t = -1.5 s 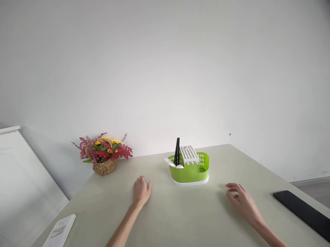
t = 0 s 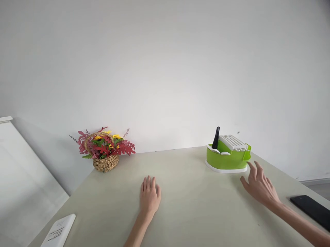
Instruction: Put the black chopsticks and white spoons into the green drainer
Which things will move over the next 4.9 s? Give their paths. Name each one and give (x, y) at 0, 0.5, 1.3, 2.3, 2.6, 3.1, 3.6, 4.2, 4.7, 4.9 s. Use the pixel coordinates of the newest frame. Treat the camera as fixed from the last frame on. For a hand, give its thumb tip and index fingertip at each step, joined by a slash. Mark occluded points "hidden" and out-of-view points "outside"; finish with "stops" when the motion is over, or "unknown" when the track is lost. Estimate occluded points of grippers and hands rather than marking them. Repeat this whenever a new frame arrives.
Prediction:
green plastic drainer: (228, 157) (228, 157) (228, 157) (228, 157) (228, 157) (228, 157) (228, 157) (228, 157) (223, 159) (216, 161)
bunch of black chopsticks: (216, 141) (216, 141) (216, 141) (216, 141) (216, 141) (216, 141) (216, 141) (216, 141) (210, 144) (204, 146)
bunch of white spoons: (216, 151) (216, 151) (216, 151) (216, 151) (216, 151) (216, 151) (216, 151) (216, 151) (207, 151) (199, 154)
left hand: (156, 186)/(154, 178) (157, 190)/(153, 180) (159, 198)/(154, 186) stops
right hand: (242, 174)/(247, 162) (230, 191)/(231, 181) (229, 195)/(230, 183) (229, 196)/(230, 183) (229, 196)/(230, 183) (229, 196)/(230, 183) (229, 195)/(230, 183) (241, 171)/(249, 157) (230, 180)/(235, 164) (224, 184)/(228, 167)

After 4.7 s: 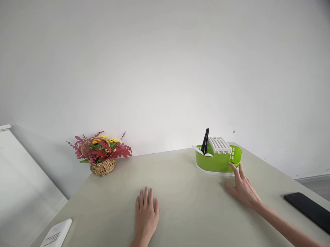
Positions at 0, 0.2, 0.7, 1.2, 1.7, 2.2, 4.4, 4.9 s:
green plastic drainer: (218, 159) (211, 161) (191, 174) (190, 177) stops
bunch of black chopsticks: (205, 144) (198, 147) (178, 157) (175, 158) (175, 158) (176, 157) (151, 147) (133, 160)
bunch of white spoons: (202, 152) (194, 154) (172, 166) (170, 169) stops
left hand: (155, 201)/(151, 190) (156, 201)/(153, 190) (155, 202)/(152, 190) (155, 201)/(152, 190) (154, 158)/(154, 155) (182, 143)/(180, 146) (150, 116)/(153, 129) (126, 133)/(130, 145)
right hand: (225, 179)/(230, 164) (219, 184)/(223, 167) (203, 201)/(204, 178) (214, 208)/(214, 184) (210, 205)/(209, 187) (209, 203)/(208, 188) (209, 207)/(208, 192) (210, 208)/(209, 193)

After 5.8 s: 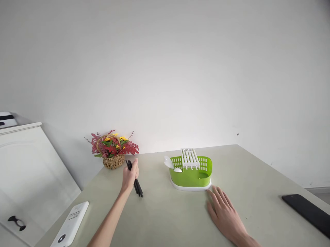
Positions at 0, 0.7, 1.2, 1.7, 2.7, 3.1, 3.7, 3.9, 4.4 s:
bunch of black chopsticks: (135, 179) (135, 180) (117, 206) (121, 205) (124, 206) (133, 197) stops
left hand: (140, 159)/(133, 172) (142, 164)/(138, 176) (128, 185)/(129, 189) (129, 192)/(131, 187) (133, 192)/(130, 186) (144, 175)/(144, 169) (167, 154)/(170, 153) (169, 153)/(170, 153) (174, 156)/(178, 159)

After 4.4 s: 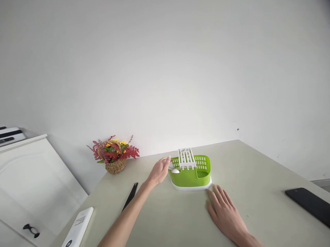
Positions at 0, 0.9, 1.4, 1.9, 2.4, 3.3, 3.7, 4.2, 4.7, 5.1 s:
bunch of white spoons: (172, 167) (176, 170) (178, 170) (173, 165) (144, 161) (144, 203) (145, 205) stops
left hand: (170, 158)/(175, 161) (184, 174)/(179, 170) (186, 173)/(178, 171) (178, 166)/(173, 164) (141, 150)/(140, 156) (150, 188)/(140, 192) (153, 189)/(142, 192) (153, 187)/(145, 193) (151, 186)/(147, 192) (151, 186)/(149, 185)

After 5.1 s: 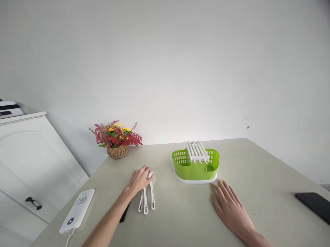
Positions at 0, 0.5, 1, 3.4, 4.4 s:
green plastic drainer: (195, 166) (195, 165) (182, 156) (148, 155) (148, 155)
left hand: (153, 173)/(150, 173) (201, 156)/(196, 146) (189, 149)/(189, 140) (186, 214)/(181, 230) (185, 215)/(181, 230)
right hand: (213, 198)/(213, 185) (212, 196)/(212, 184) (212, 195)/(212, 184) (214, 218)/(212, 196) (213, 214)/(213, 195)

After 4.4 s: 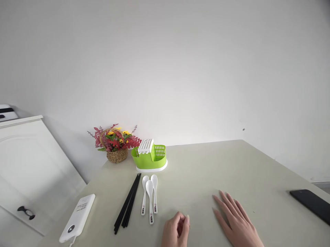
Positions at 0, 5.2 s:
left hand: (190, 216)/(186, 232) (124, 207)/(124, 198)

